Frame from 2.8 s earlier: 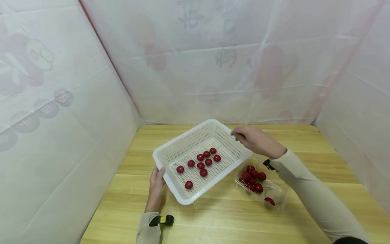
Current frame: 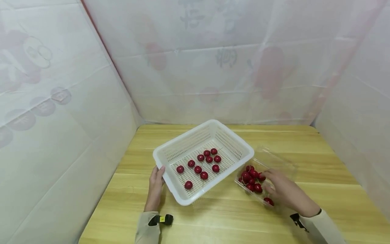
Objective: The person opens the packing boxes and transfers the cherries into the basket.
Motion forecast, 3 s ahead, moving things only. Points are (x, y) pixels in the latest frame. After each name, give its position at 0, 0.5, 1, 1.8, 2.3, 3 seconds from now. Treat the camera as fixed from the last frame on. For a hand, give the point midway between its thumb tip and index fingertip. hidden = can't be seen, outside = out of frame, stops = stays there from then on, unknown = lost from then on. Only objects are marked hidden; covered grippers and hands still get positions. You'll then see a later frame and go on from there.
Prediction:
red cherry: (258, 188) (258, 186) (261, 185) (278, 174) (274, 147) hidden
right hand: (265, 184) (259, 185) (262, 190) (277, 177) (272, 150) unknown

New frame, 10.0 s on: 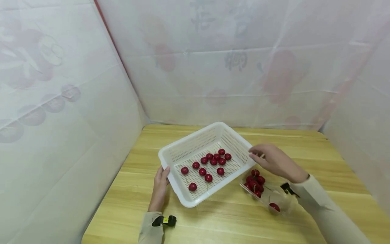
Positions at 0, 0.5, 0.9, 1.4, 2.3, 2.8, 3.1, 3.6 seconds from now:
red cherry: hidden hidden hidden (262, 188) (276, 181) (291, 163) (286, 149) hidden
right hand: (253, 157) (268, 184) (262, 185) (263, 190) (276, 182) (291, 163) (288, 149) unknown

